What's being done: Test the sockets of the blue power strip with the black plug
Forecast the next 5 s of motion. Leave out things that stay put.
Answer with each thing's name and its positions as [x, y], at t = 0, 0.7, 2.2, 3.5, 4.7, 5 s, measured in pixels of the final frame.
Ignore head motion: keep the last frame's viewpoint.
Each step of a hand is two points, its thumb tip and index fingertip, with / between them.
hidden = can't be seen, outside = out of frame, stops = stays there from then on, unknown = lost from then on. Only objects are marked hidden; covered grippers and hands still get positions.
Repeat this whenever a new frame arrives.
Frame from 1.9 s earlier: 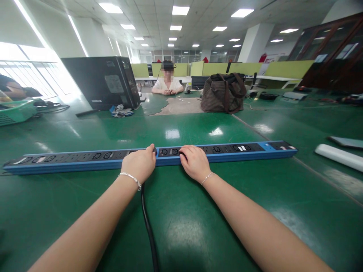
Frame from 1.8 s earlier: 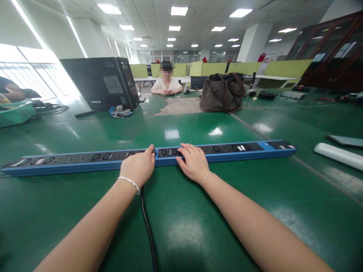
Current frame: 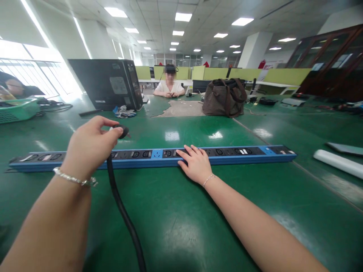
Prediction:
black plug with cable: [122, 131] [119, 151] [121, 152] [120, 153] [69, 149] [59, 147]
left hand: [121, 129]/[116, 128] [119, 150]/[118, 150] [125, 153]/[122, 152] [125, 151]/[122, 153] [70, 147]/[68, 154] [60, 145]/[52, 149]

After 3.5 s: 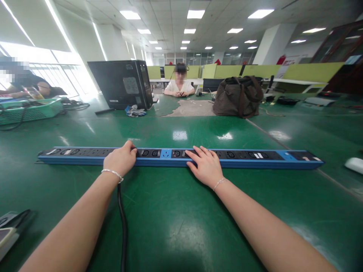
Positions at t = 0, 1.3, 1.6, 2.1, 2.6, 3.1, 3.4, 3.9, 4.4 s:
black plug with cable: [131, 151] [86, 145] [79, 143] [77, 148] [79, 148] [80, 147] [80, 148] stops
left hand: [136, 149]/[133, 150] [87, 143]/[85, 149] [79, 141]/[72, 144] [79, 145]/[71, 147] [80, 146]/[73, 147] [82, 146]/[75, 147] [81, 147]/[73, 149] [85, 149]/[77, 149] [85, 146]/[78, 151]

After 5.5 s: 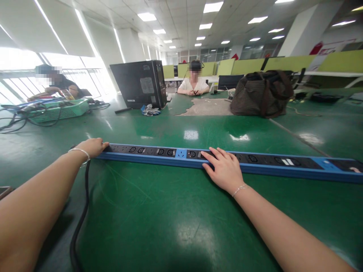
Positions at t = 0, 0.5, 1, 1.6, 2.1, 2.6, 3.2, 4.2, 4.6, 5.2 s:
black plug with cable: [105, 146] [105, 146] [99, 141] [137, 142] [148, 147] stops
left hand: [108, 144]/[102, 147] [108, 143]/[100, 147] [102, 135]/[98, 142] [139, 136]/[134, 142] [151, 141]/[143, 147] [151, 144]/[145, 149] [153, 145]/[146, 150] stops

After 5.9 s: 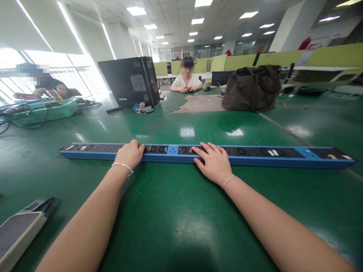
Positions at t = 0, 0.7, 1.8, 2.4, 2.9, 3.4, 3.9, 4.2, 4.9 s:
black plug with cable: [140, 147] [139, 143] [172, 145] [171, 148] [171, 149] [173, 149] [171, 148] [170, 150] [171, 152]
left hand: [144, 145]/[138, 149] [140, 139]/[135, 144] [175, 142]/[167, 149] [174, 144]/[167, 150] [175, 145]/[167, 148] [176, 145]/[170, 149] [163, 148]/[165, 145] [167, 151]/[168, 146] [169, 155]/[170, 147]

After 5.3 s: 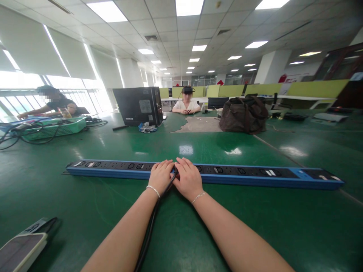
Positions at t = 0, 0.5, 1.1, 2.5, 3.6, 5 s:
black plug with cable: [175, 172] [175, 169] [180, 163] [210, 167] stops
left hand: [171, 173]/[175, 165] [173, 174]/[176, 165] [176, 171]/[175, 165] [179, 173]/[175, 163] unknown
right hand: [173, 174]/[174, 163] [176, 173]/[173, 163] [179, 163]/[179, 155] [207, 168]/[205, 161] [207, 170]/[206, 164] [206, 170]/[206, 164]

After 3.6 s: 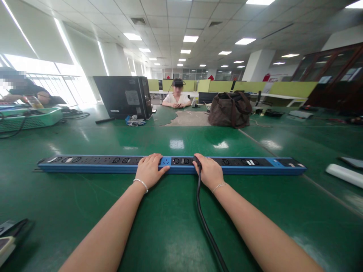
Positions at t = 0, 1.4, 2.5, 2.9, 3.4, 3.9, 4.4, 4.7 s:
black plug with cable: [197, 161] [197, 161] [197, 161] [197, 160] [202, 155] [244, 155] [240, 158] [239, 159]
right hand: [195, 163]/[194, 156] [194, 162]/[194, 157] [194, 162]/[195, 156] [195, 161]/[197, 155] [199, 157]/[199, 150] [245, 152]/[242, 150] [240, 157]/[237, 154] [240, 157]/[237, 154]

